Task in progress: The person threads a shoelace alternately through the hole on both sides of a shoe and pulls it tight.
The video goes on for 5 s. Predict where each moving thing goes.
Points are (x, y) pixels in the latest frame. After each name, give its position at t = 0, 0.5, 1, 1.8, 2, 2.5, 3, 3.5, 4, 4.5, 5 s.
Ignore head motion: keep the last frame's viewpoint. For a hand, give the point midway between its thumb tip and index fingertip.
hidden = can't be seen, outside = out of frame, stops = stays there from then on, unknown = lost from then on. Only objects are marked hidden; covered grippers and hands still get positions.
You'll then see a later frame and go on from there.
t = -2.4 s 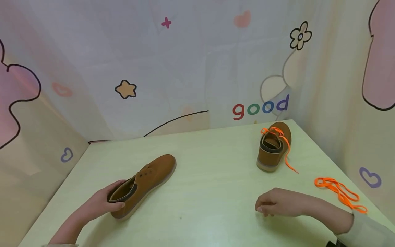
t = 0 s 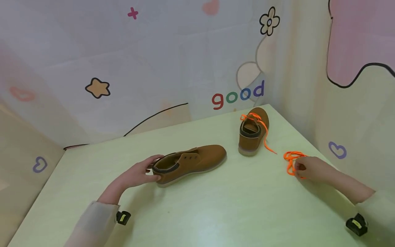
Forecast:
orange shoelace: (292, 161) (251, 182) (249, 183) (239, 168) (230, 173) (216, 175) (211, 174) (213, 169) (205, 166) (195, 162) (195, 165)
left hand: (168, 164) (167, 163) (176, 157) (191, 156) (194, 156) (195, 155) (194, 158) (192, 160) (192, 161) (186, 150) (185, 147)
right hand: (293, 171) (254, 179) (251, 174) (226, 158) (213, 158) (203, 160) (197, 159) (203, 132) unknown

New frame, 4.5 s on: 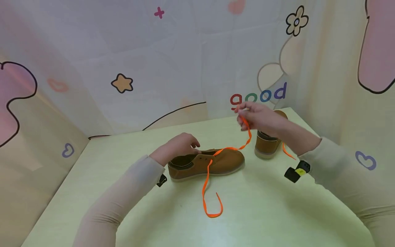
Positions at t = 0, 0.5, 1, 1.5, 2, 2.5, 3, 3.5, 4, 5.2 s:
orange shoelace: (212, 161) (211, 164) (210, 164) (210, 164) (210, 160) (211, 150) (211, 149) (216, 151) (215, 159) (215, 163)
left hand: (202, 149) (201, 145) (201, 145) (202, 151) (198, 154) (198, 153) (200, 152) (204, 147) (208, 151) (208, 154)
right hand: (236, 114) (220, 152) (214, 148) (210, 145) (218, 107) (248, 70) (259, 72) (242, 115) (220, 155) (210, 145)

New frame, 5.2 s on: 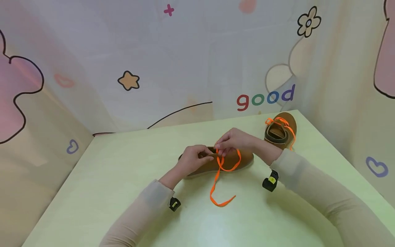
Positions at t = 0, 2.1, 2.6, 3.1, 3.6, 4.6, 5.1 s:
orange shoelace: (221, 164) hidden (224, 161) (223, 157) stops
left hand: (214, 155) (212, 147) (212, 144) (212, 145) (211, 144) stops

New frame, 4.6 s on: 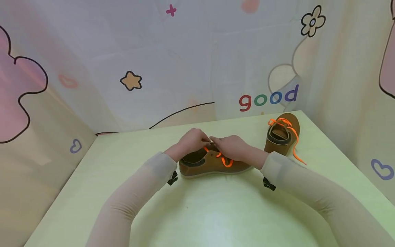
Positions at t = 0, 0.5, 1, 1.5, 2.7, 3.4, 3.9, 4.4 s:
orange shoelace: (223, 158) (224, 157) (222, 153) (221, 147) (221, 154) (204, 148) (219, 150) (220, 154)
left hand: (212, 142) (212, 142) (211, 144) (212, 144) (212, 154) (210, 155) (210, 155) (193, 148)
right hand: (216, 141) (216, 142) (215, 137) (219, 109) (214, 150) (210, 150) (219, 128) (223, 165)

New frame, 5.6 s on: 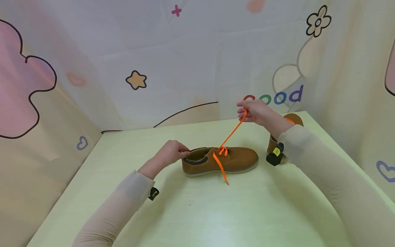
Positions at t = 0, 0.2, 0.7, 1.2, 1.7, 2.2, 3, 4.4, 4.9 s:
brown leather shoe: (220, 161) (221, 162) (221, 162) (220, 162) (220, 162) (219, 162) (220, 160) (219, 154) (234, 145)
orange shoelace: (222, 150) (225, 150) (231, 152) (226, 151) (225, 154) (221, 156) (222, 147) (255, 130) (255, 130)
left hand: (192, 152) (192, 152) (210, 145) (213, 144) (212, 144) (212, 145) (211, 146) (201, 155) (220, 150)
right hand: (237, 106) (250, 105) (235, 121) (221, 134) (221, 147) (216, 144) (236, 84) (242, 160) (261, 196)

